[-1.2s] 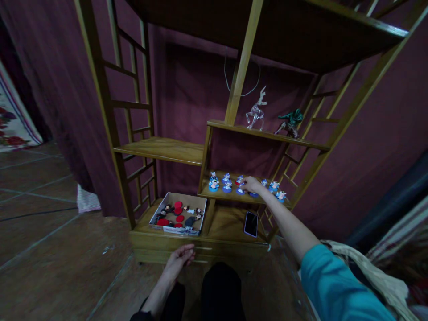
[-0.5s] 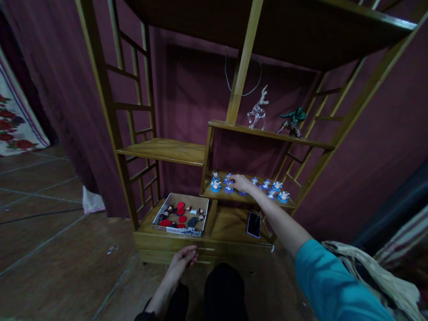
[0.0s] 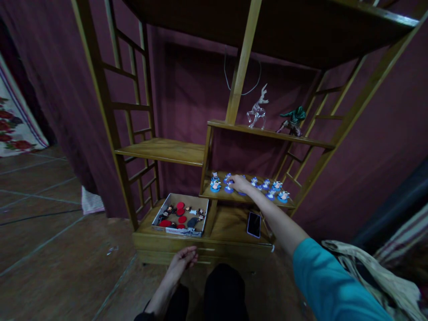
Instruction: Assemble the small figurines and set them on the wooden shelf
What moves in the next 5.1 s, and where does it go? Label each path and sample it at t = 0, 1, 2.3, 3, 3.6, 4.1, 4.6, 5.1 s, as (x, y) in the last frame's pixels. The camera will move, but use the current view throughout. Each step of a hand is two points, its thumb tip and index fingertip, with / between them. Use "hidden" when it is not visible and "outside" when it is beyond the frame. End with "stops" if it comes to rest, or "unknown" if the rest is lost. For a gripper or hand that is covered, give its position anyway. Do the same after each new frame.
left hand: (196, 252)/(197, 250) (195, 252)/(196, 250) (187, 253)/(187, 250) (168, 257)/(165, 253) (156, 222)/(152, 218) (144, 216)/(142, 213) (146, 210)/(145, 207) (144, 210)/(143, 206)
right hand: (230, 186)/(226, 183) (216, 187)/(212, 182) (221, 227)/(219, 220) (208, 252)/(206, 248) (193, 231)/(192, 230) (190, 217)/(188, 217) (187, 210)/(184, 209) (164, 219)/(161, 214)

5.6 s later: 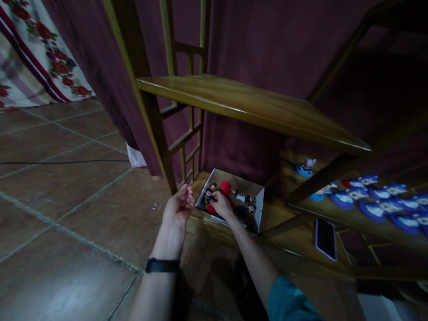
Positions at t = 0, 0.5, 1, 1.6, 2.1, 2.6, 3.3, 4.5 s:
small black-haired figurine in dark outfit: (212, 198) (226, 194) (227, 200) (227, 198) (232, 198) (241, 195) (249, 193) (239, 194)
left hand: (187, 192)/(186, 186) (194, 192)/(193, 187) (223, 199)/(222, 198) (227, 201)/(221, 195) (228, 202)/(226, 198) unknown
right hand: (211, 201)/(210, 196) (229, 194)/(228, 191) (229, 205)/(228, 196) (230, 199)/(229, 191) (231, 201)/(231, 191) (240, 198)/(239, 191) (246, 195)/(246, 189) (238, 195)/(238, 188)

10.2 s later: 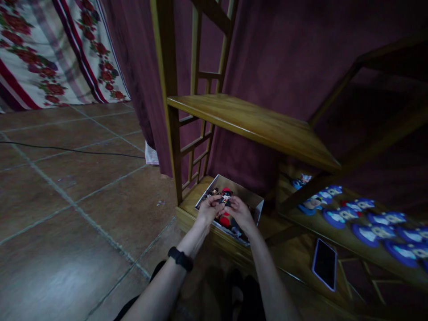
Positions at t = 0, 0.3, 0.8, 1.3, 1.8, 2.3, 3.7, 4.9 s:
small black-haired figurine in dark outfit: (226, 199) (227, 198) (223, 197) (222, 201) (225, 214) (224, 208) (221, 202) (230, 211)
dark round figurine base: (223, 205) (224, 205) (223, 206) (222, 210) (223, 223) (222, 215) (219, 209) (225, 216)
left hand: (226, 205)/(222, 198) (226, 204)/(223, 199) (223, 204)/(222, 202) (221, 210)/(221, 205) (224, 226)/(222, 215) (222, 219)/(221, 210) (223, 214)/(220, 203) (232, 224)/(234, 216)
right hand: (226, 209)/(227, 200) (226, 208)/(228, 201) (225, 209)/(227, 203) (224, 213)/(227, 202) (228, 228)/(229, 215) (227, 220)/(228, 209) (226, 210)/(227, 206) (235, 220)/(236, 214)

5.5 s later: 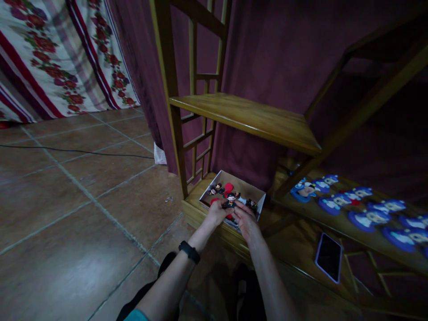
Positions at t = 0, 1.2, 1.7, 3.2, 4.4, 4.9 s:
small black-haired figurine in dark outfit: (231, 200) (227, 202) (221, 196) (227, 200) (230, 203) (227, 203)

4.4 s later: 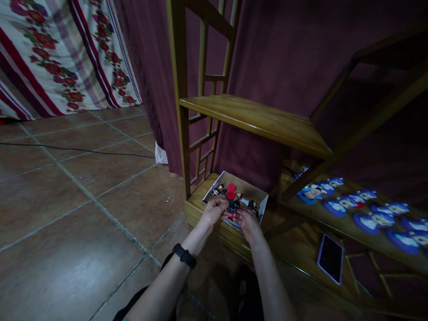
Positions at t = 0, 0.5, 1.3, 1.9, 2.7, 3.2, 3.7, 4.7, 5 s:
small black-haired figurine in dark outfit: (235, 204) (231, 204) (234, 199) (233, 199) (233, 197) (233, 196) (233, 195) (235, 197) (237, 200)
left hand: (231, 203)/(229, 205) (229, 203)/(229, 206) (233, 208)/(231, 199) (228, 202)/(229, 197) (232, 205)/(231, 197) (229, 201)/(230, 196) (233, 205)/(229, 198) (238, 210)/(230, 195) (240, 213)/(236, 198)

